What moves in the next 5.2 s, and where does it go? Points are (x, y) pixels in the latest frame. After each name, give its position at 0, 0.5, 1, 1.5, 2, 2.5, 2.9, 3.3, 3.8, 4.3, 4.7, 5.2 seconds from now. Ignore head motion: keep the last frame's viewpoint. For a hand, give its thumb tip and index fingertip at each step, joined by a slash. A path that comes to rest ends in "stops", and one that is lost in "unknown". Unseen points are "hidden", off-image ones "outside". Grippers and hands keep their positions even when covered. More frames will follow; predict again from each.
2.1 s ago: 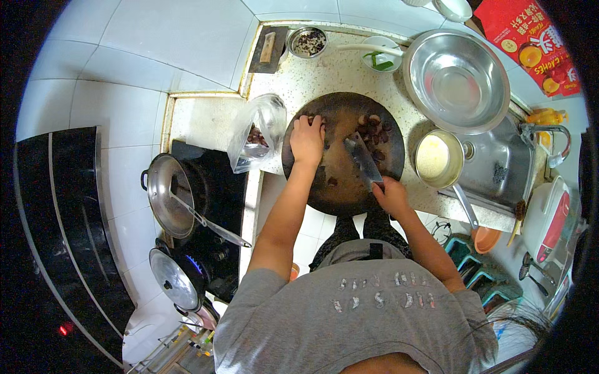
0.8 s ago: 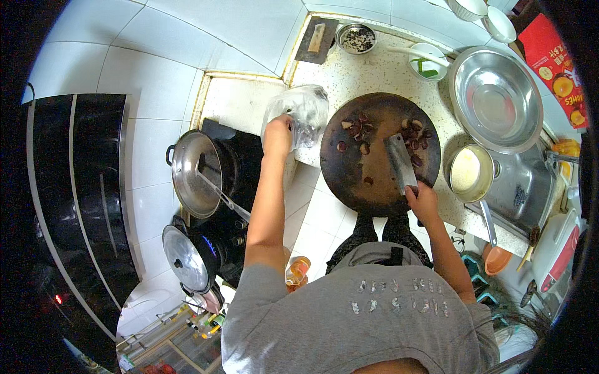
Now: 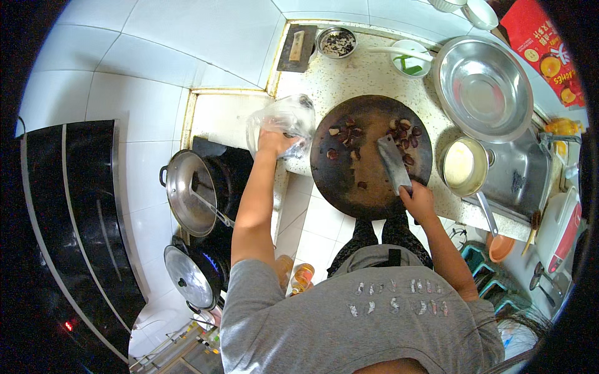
handful of chestnuts: hidden hidden hidden hidden hidden (277, 148) (331, 143) (343, 151) (328, 156) (339, 153) stops
left hand: (299, 139)/(282, 120) (304, 139)/(294, 120) (303, 138)/(299, 125) (292, 125)/(288, 120) (274, 112)/(275, 116) (288, 141)/(283, 142) (341, 145)/(335, 138) (349, 156)/(335, 139) (331, 161)/(319, 150) (357, 192)/(355, 177) (304, 157)/(301, 156) (283, 143)/(280, 137)

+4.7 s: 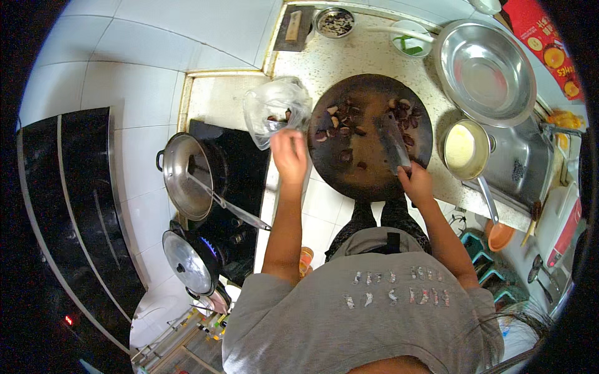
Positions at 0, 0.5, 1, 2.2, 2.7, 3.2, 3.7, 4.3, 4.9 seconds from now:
clear plastic bag: (276, 109) (273, 108) (286, 109) (288, 106) (290, 109) (291, 109) (288, 113) stops
handful of chestnuts: hidden hidden hidden hidden hidden (296, 123) (342, 140) (344, 140) (342, 149)
left hand: (301, 137)/(298, 135) (281, 124)/(278, 118) (304, 115)/(298, 99) (296, 93)/(297, 92) (306, 97)/(305, 91) (296, 117)/(294, 115) (345, 144)/(341, 135) (353, 144)/(343, 132) (362, 170)/(366, 163)

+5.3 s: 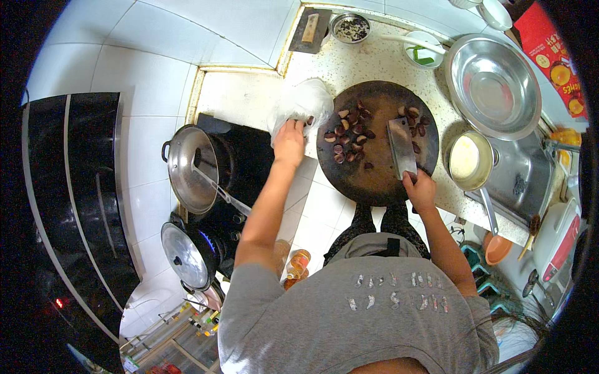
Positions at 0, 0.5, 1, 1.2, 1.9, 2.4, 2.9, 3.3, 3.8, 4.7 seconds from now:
clear plastic bag: (299, 110) (305, 106) (305, 107) (310, 109) (311, 102) (309, 107) (302, 112) (300, 114) stops
left hand: (302, 136)/(302, 127) (309, 132)/(319, 118) (315, 102)/(316, 93) (322, 101)/(323, 94) (329, 124)/(323, 113) (309, 111)/(310, 113) (308, 124)/(309, 111) (309, 127)/(307, 111) (305, 111)/(300, 105) (353, 176)/(357, 169)

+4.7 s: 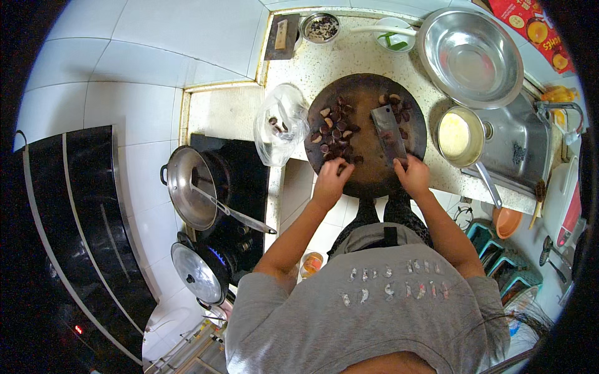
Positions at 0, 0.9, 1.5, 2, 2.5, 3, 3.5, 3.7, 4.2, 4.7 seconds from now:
clear plastic bag: (281, 124) (281, 124) (283, 119) (287, 120) (280, 121) (261, 128) (260, 127) (261, 126) (266, 124) (267, 123)
left hand: (345, 172)/(348, 164) (348, 175)/(340, 154) (283, 123)/(283, 113) (297, 123)/(298, 108) (292, 118)/(292, 106) (271, 117)/(272, 105) (279, 122)/(271, 119) (272, 121)/(270, 119) (281, 122)/(278, 116) (277, 142)/(265, 144)

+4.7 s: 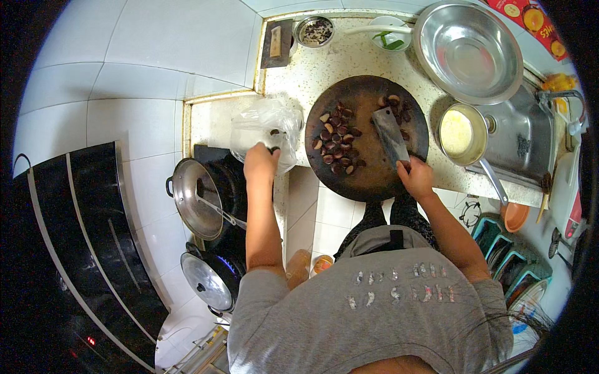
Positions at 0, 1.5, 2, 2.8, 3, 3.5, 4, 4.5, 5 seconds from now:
clear plastic bag: (267, 132) (267, 132) (268, 133) (266, 142) (271, 141) (276, 143) (278, 144) (279, 144) (265, 138)
left hand: (278, 150)/(266, 153) (271, 164)/(272, 167) (284, 127)/(280, 124) (279, 135)/(273, 129) (281, 136)/(277, 129) (298, 135)/(296, 128) (300, 133)/(301, 123) (298, 139)/(298, 125) (285, 118)/(283, 112)

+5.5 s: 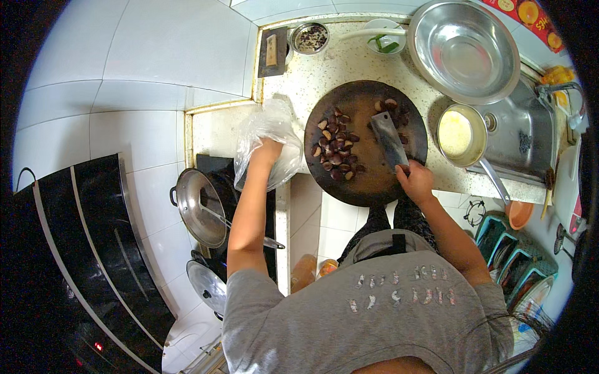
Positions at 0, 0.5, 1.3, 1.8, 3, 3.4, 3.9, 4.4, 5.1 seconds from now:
clear plastic bag: (269, 143) (271, 156) stops
brown chestnut: hidden hidden hidden hidden (391, 176) (395, 173) (397, 171) (397, 170) (396, 163)
left hand: (280, 141)/(275, 136) (322, 157)/(316, 155) (349, 118)/(352, 104) (352, 121)/(354, 108) (394, 180)/(385, 176) (396, 178)/(389, 177) (401, 175)/(392, 176) (402, 174)/(392, 175) (400, 168)/(392, 167)
right hand: (398, 168)/(405, 170) (396, 168)/(404, 170) (395, 175)/(403, 176) (404, 176)/(410, 175) (407, 177)/(403, 172) (401, 167)/(399, 163) (403, 165)/(403, 159) (405, 157)/(406, 150) (402, 155)/(405, 154)

